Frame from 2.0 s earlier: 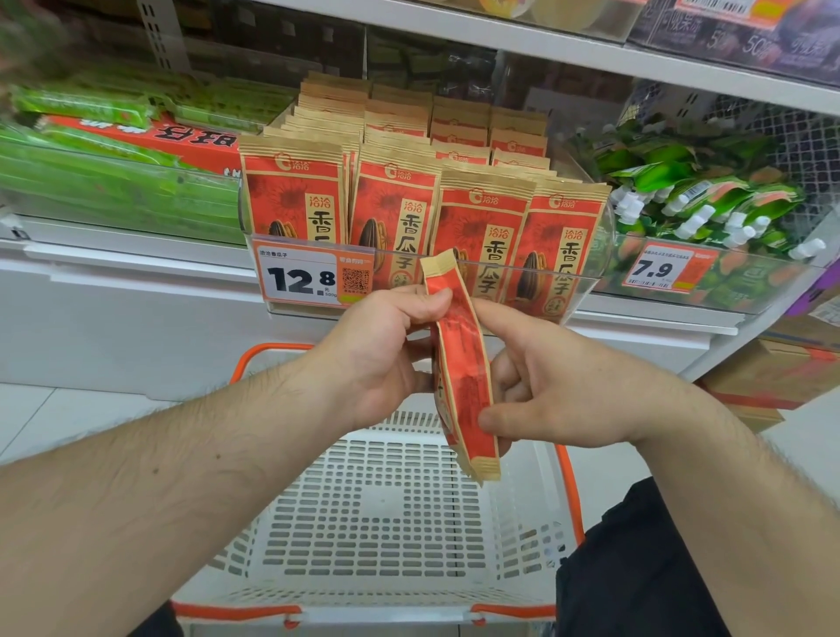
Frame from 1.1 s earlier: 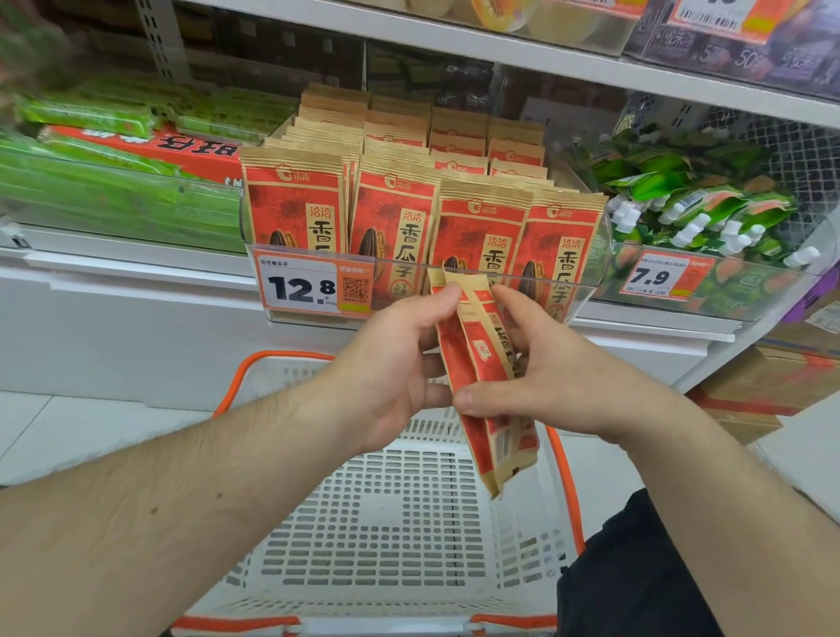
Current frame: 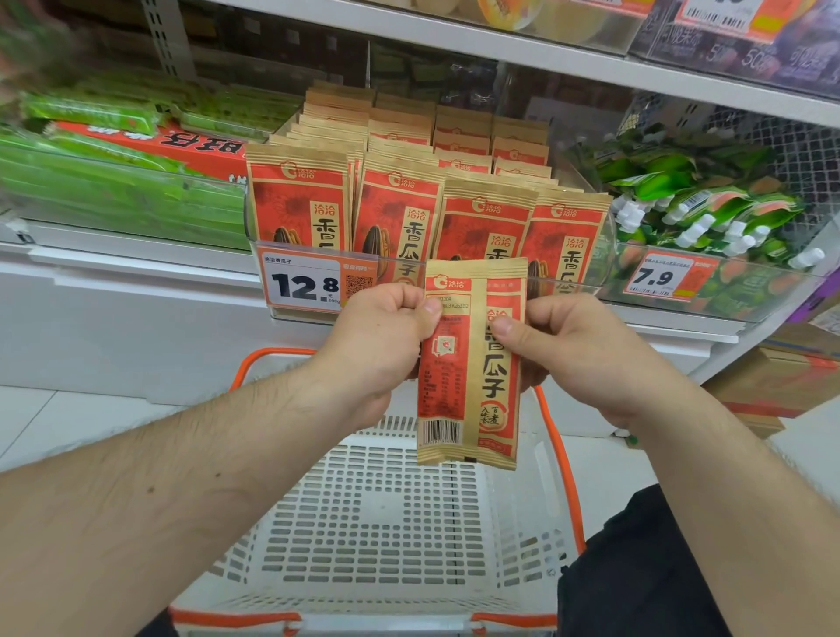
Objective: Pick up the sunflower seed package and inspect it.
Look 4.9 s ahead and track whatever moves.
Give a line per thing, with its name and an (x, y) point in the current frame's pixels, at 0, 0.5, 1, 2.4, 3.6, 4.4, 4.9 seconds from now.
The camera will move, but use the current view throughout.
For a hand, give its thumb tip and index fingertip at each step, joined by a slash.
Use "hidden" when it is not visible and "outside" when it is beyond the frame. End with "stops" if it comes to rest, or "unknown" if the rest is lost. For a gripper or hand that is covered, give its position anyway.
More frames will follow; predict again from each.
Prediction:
red and tan sunflower seed packet: (471, 364) (466, 355) (462, 343) (476, 394) (469, 369) (493, 355) (480, 348)
left hand: (433, 300)/(450, 314) (423, 299)/(438, 306) (414, 291)/(431, 296) (503, 345)/(487, 336) (465, 311)/(466, 316) (503, 382)/(481, 377) (486, 313)/(471, 296)
right hand: (492, 322)/(477, 343) (478, 360)/(468, 369) (481, 421)/(455, 350) (493, 313)/(485, 346) (483, 426)/(499, 437) (506, 311)/(484, 356) (493, 369)/(509, 360)

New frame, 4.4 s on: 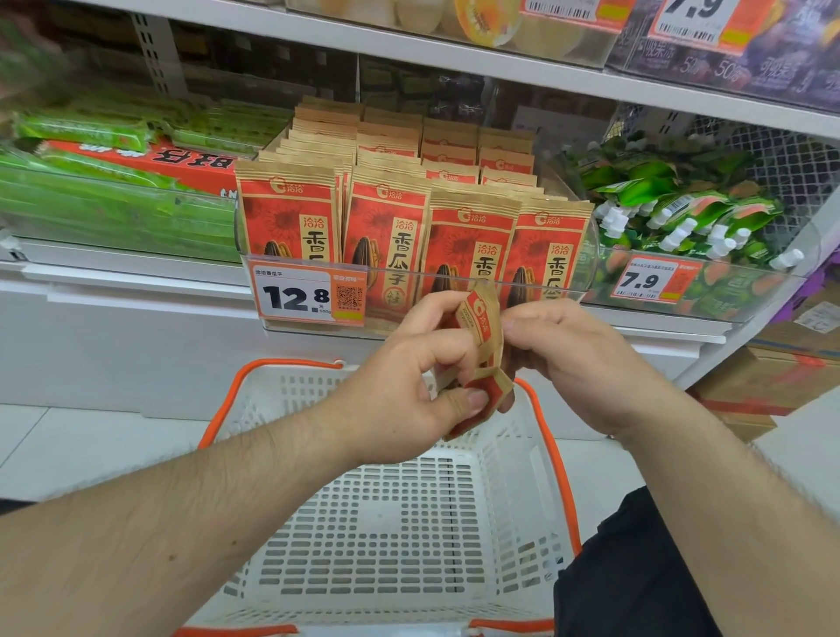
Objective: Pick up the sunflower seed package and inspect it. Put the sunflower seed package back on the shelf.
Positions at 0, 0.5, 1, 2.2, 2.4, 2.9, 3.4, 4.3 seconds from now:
red and tan sunflower seed packet: (480, 361) (466, 355) (444, 380) (472, 367) (450, 342) (431, 137) (414, 133) (383, 256)
left hand: (490, 388)/(469, 383) (471, 320)/(457, 305) (428, 357)/(460, 370) (455, 338)/(448, 338) (439, 280)/(445, 287) (315, 186)/(331, 185) (326, 207)/(330, 202) (368, 231)/(361, 208)
right hand: (492, 318)/(473, 363) (479, 376)/(496, 366) (443, 412)/(476, 379) (499, 332)/(488, 319) (486, 314)/(485, 304) (472, 113)/(471, 101) (451, 107)/(454, 97) (386, 204)/(388, 194)

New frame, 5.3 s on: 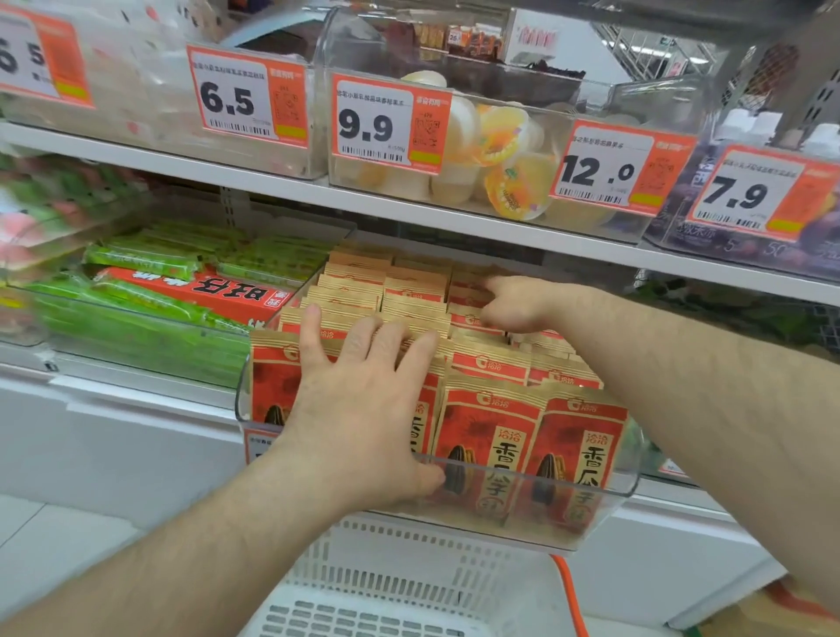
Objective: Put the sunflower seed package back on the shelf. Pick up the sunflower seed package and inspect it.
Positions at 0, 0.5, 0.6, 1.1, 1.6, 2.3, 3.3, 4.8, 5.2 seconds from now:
red and tan sunflower seed packet: hidden hidden hidden hidden hidden hidden (701, 309) outside outside
left hand: (459, 457)/(440, 312) (484, 452)/(476, 289) (486, 456)/(489, 288) (478, 461)/(481, 296) (475, 467)/(487, 311) (476, 464)/(488, 310) (729, 418)/(636, 254) (505, 597)/(526, 620) (494, 582)/(511, 596)
right hand: (483, 315)/(480, 285) (484, 323)/(477, 285) (485, 317)/(480, 278) (470, 333)/(482, 360) (472, 302)/(489, 350) (478, 322)/(495, 327) outside (577, 630)/outside outside

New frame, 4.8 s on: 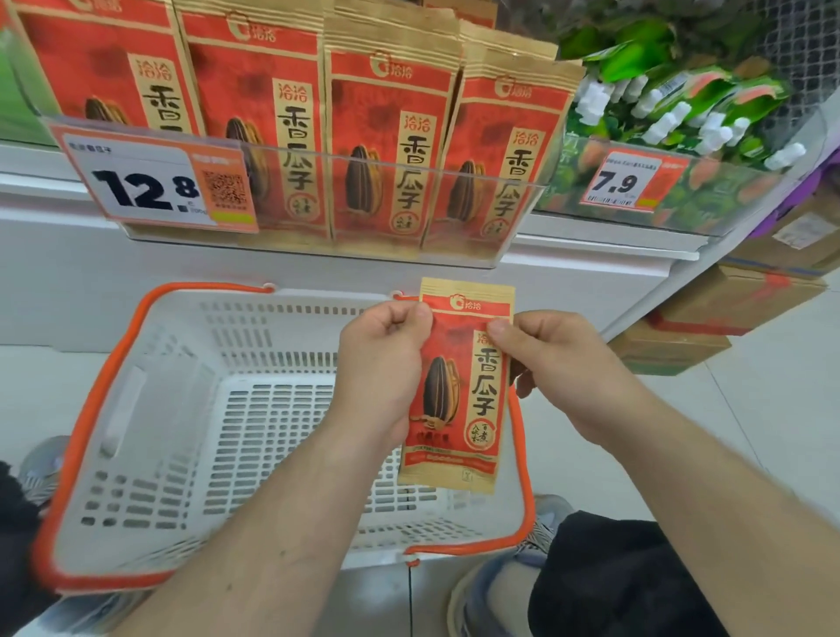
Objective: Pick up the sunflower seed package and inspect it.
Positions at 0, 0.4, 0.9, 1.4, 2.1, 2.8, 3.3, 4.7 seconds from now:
red and tan sunflower seed packet: (458, 385) (452, 372) (442, 366) (439, 363) (452, 387) (465, 401) (455, 390) (479, 388)
left hand: (424, 308)/(442, 318) (413, 298)/(429, 304) (402, 294)/(412, 302) (396, 299)/(408, 303) (476, 329)/(437, 344) (476, 343)/(471, 355) (457, 332)/(468, 338) (450, 334)/(457, 347)
right hand: (489, 321)/(485, 361) (471, 337)/(473, 378) (463, 379)/(466, 397) (458, 406)/(451, 368) (454, 352)/(450, 381) (484, 334)/(474, 358) (460, 416)/(433, 323) (437, 416)/(483, 287)

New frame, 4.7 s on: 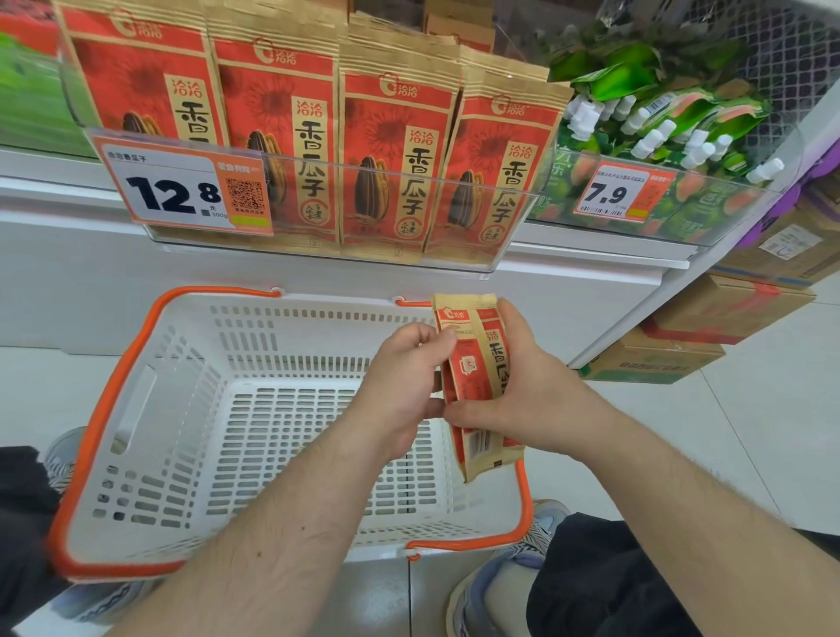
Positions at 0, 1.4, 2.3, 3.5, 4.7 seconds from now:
red and tan sunflower seed packet: (478, 384) (466, 373) (455, 370) (472, 399) (463, 377)
left hand: (450, 333)/(457, 345) (424, 319)/(433, 333) (420, 328)/(422, 337) (470, 353)/(470, 360) (460, 338)/(461, 342)
right hand: (437, 409)/(481, 289) (483, 355)/(491, 384) (470, 421)/(466, 377) (478, 355)/(477, 369) (459, 409)/(437, 344)

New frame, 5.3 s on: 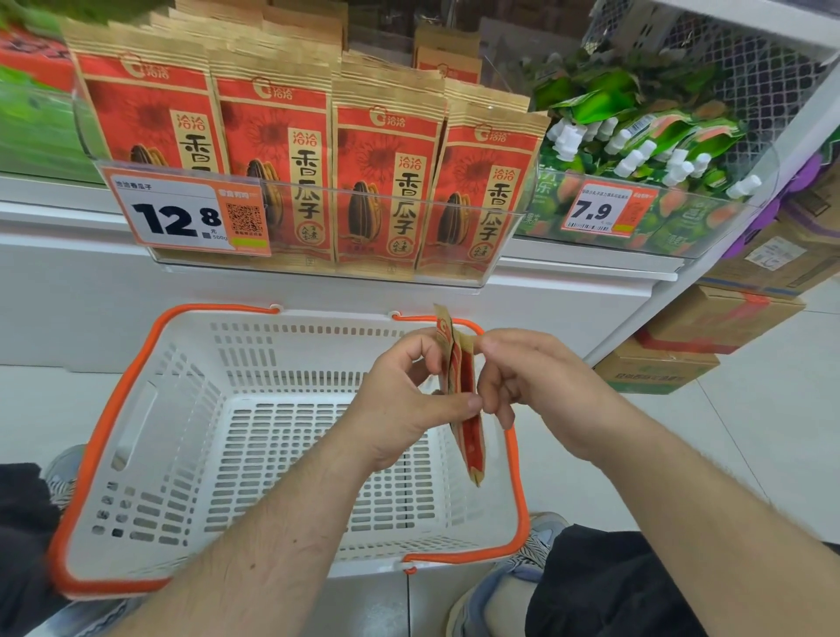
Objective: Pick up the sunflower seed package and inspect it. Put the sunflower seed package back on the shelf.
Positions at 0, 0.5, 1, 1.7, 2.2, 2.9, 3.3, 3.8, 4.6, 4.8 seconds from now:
red and tan sunflower seed packet: (461, 394) (477, 370) (490, 378) (442, 376) (436, 375) (438, 376) (451, 387) (496, 339) outside outside
left hand: (482, 410)/(432, 377) (490, 421)/(460, 388) (494, 423)/(477, 407) (467, 375)/(450, 355) (431, 355)/(455, 364) (418, 350)/(463, 362) (433, 364)/(478, 371) (452, 345)/(466, 344) (456, 5)/outside (454, 60)/(414, 42)
right hand: (476, 342)/(457, 363) (479, 333)/(481, 360) (492, 309)/(486, 365) (449, 411)/(460, 388) (453, 427)/(453, 386) (486, 435)/(460, 382) (470, 395)/(474, 343) (520, 321)/(519, 321) outside outside

